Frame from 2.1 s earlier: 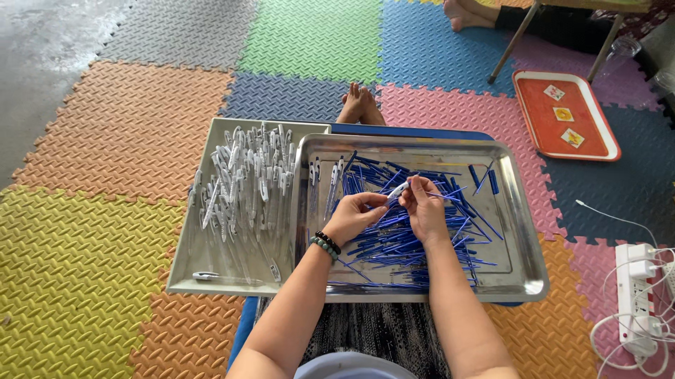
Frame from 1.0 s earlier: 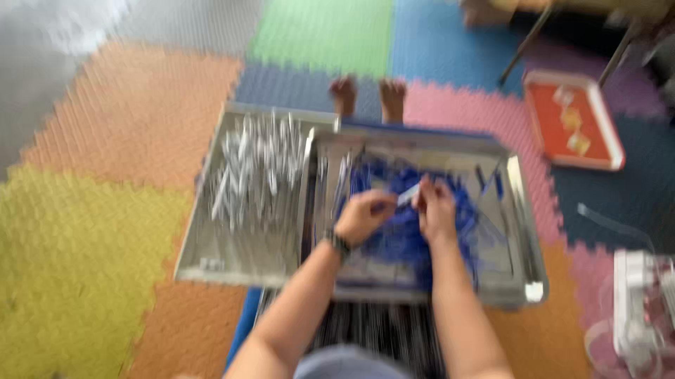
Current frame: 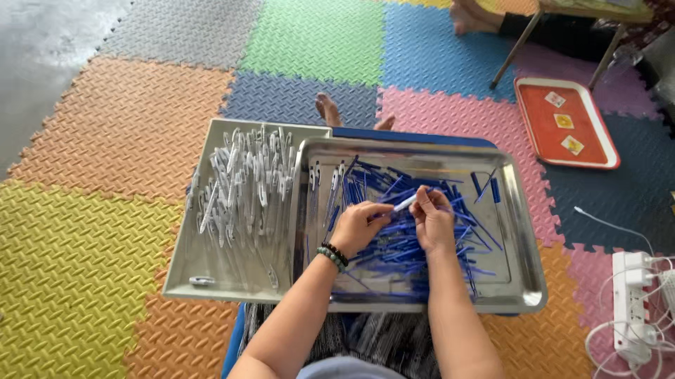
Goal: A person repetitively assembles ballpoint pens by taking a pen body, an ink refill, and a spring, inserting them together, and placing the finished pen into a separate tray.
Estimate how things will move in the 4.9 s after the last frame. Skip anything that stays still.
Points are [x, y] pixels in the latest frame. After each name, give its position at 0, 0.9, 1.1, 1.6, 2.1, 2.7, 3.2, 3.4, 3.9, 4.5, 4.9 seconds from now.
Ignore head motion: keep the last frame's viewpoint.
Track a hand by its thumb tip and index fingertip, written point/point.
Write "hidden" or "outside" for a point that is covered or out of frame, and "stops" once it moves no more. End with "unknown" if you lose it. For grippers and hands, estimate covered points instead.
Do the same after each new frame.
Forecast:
clear pen barrel with white clip: [394, 210] [391, 205] [391, 202] [391, 202] [393, 205] [390, 206] [389, 202] [387, 201] [377, 196] [381, 201] [371, 188]
left hand: [388, 218]/[393, 208] [385, 210]/[389, 202] [385, 211]/[387, 204] [384, 211]/[388, 204] [383, 213]/[389, 205] [385, 213]/[388, 205] [382, 208]/[387, 204] [379, 208]/[384, 203] [369, 202]/[376, 194] [382, 207]/[374, 189] [364, 183]/[360, 174]
right hand: [420, 187]/[425, 195] [424, 189]/[419, 185] [423, 189]/[424, 180] [423, 190]/[428, 177] [424, 189]/[427, 181] [422, 189]/[425, 188] [419, 190]/[424, 181] [429, 187]/[435, 176] [406, 192]/[412, 183] [411, 192]/[405, 192] [405, 198]/[399, 194]

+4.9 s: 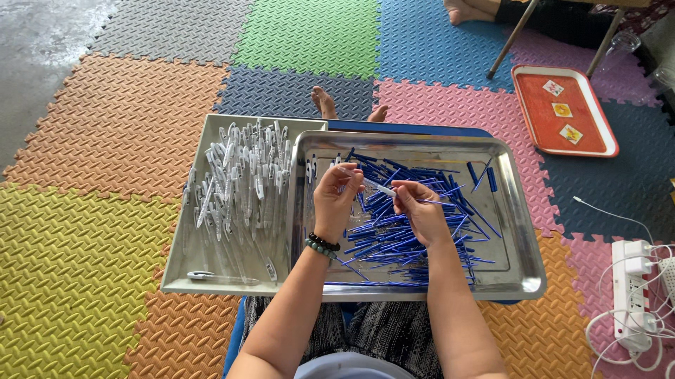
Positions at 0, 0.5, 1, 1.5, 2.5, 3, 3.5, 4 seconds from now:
clear pen barrel with white clip: [367, 181] [337, 169] [343, 175] [344, 176] [280, 175] [252, 174] [253, 195] [253, 195]
thin blue ink refill: [431, 202] [429, 199] [433, 198] [432, 200] [425, 194] [443, 182] [433, 179] [423, 179]
left hand: [360, 175]/[355, 166] [313, 164]/[313, 160] [317, 167]/[318, 167] [318, 168]/[319, 168] [351, 178]/[357, 167] [263, 187]/[268, 179] [332, 187]/[323, 185] [334, 183]/[330, 181]
right hand: [401, 189]/[395, 185] [397, 188]/[402, 183] [400, 184]/[408, 176] [399, 186]/[408, 177] [393, 188]/[404, 182] [425, 180]/[429, 173] [408, 179]/[415, 185] [401, 180]/[408, 185]

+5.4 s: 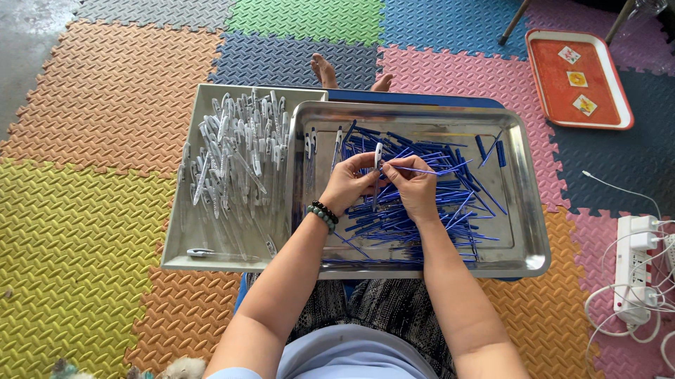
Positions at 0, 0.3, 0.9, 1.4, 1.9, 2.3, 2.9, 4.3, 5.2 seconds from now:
clear pen barrel with white clip: [378, 171] [378, 171] [377, 171] [377, 171] [380, 174] [389, 187] [387, 190] [383, 195] [367, 178]
thin blue ink refill: [411, 169] [412, 170] [411, 171] [411, 172] [425, 167] [433, 162] [436, 165] [450, 169] [426, 172]
left hand: [380, 171]/[379, 153] [380, 172]/[379, 155] [381, 174]/[381, 157] [382, 174]/[379, 157] [383, 177]/[385, 161] [392, 196]/[398, 177] [392, 197]/[398, 178] [388, 201]/[398, 176] [371, 171]/[382, 164]
right hand: [383, 165]/[390, 164] [383, 164]/[390, 164] [382, 165]/[390, 165] [378, 166]/[387, 166] [400, 161]/[404, 157] [406, 156]/[404, 164] [407, 157]/[401, 161] [426, 151]/[414, 148] [394, 164]/[384, 160]

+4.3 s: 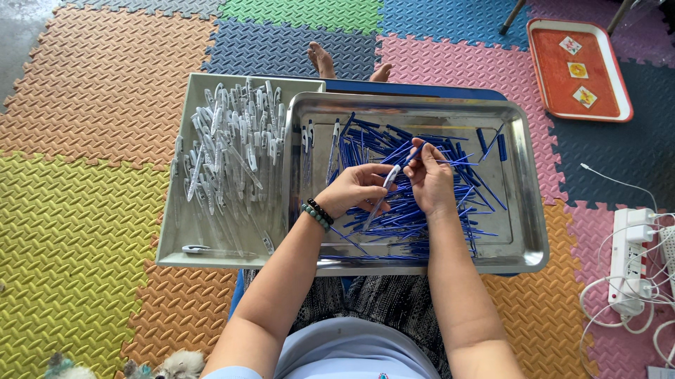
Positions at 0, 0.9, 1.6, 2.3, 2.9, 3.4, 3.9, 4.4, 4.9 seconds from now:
clear pen barrel with white clip: [384, 189] [367, 172] [371, 176] [359, 165] [355, 156] hidden hidden hidden hidden
clear pen barrel with white clip: [334, 140] [334, 140] [334, 140] [334, 140] [334, 140] [334, 140] [334, 140] [334, 140] [333, 125]
thin blue ink refill: [450, 162] [427, 165] [459, 167] [449, 162] [446, 160] [449, 144] [446, 140] [438, 155] [437, 157]
left hand: [387, 195]/[398, 169] [370, 164]/[382, 157] [373, 183]/[381, 181] [364, 158]/[381, 158] [355, 144]/[373, 157] [316, 140]/[295, 106] [303, 136]/[292, 118] [330, 150]/[322, 147] [331, 139]/[331, 131]
right hand: [427, 144]/[415, 140] [393, 156]/[384, 153] [431, 141]/[432, 137] [416, 144]/[420, 142] [407, 146]/[414, 143] [422, 142]/[431, 138] [421, 140]/[421, 146] [408, 144]/[411, 142] [408, 145]/[410, 143]

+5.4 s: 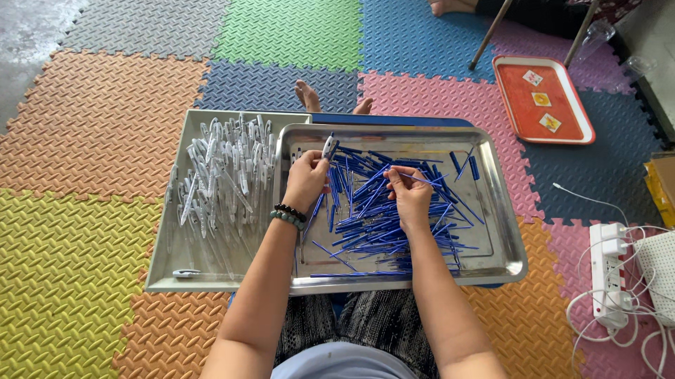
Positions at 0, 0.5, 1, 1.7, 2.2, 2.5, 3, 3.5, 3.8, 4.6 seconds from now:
clear pen barrel with white clip: [325, 157] [351, 179] [357, 186] [363, 189] stops
thin blue ink refill: [417, 179] [406, 177] [405, 180] [400, 179] [403, 181] [401, 180] [403, 183] [401, 186] [399, 186] [394, 193]
left hand: [326, 161]/[327, 157] [354, 185]/[356, 172] [358, 188]/[361, 174] [367, 191]/[368, 175] stops
right hand: [389, 170]/[391, 168] [383, 172]/[384, 170] [379, 174]/[383, 174] [374, 178]/[379, 176] [376, 179]/[380, 177] [375, 181]/[382, 178] [373, 180]/[381, 180] [372, 180]/[380, 182] [370, 179]/[378, 181] [368, 181]/[373, 183]

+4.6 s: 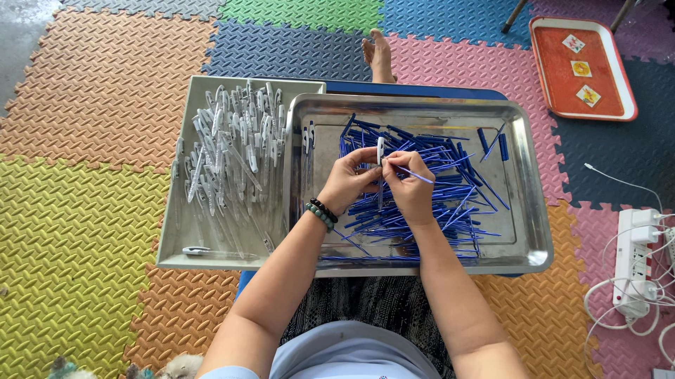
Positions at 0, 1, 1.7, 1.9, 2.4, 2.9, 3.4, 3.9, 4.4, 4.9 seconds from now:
clear pen barrel with white clip: [381, 165] [380, 166] [382, 165] [382, 166] [381, 165] [382, 166] [382, 166] [383, 167] [392, 184] [391, 184]
thin blue ink refill: [412, 174] [414, 173] [416, 171] [416, 172] [417, 174] [416, 176] [414, 178] [426, 170] [439, 163] [442, 159]
left hand: [383, 168]/[380, 148] [385, 171]/[379, 150] [387, 169]/[383, 149] [386, 169]/[382, 149] [384, 168]/[383, 148] [384, 169]/[383, 149] [387, 169]/[382, 147] [387, 171]/[386, 149] [394, 191]/[397, 169] [392, 194]/[398, 172]
right hand: [384, 160]/[391, 162] [384, 161]/[392, 162] [387, 160]/[395, 161] [386, 160]/[394, 163] [387, 160]/[395, 162] [386, 162]/[394, 164] [387, 162]/[394, 164] [400, 154]/[407, 159] [407, 151]/[404, 156] [412, 150]/[399, 152]

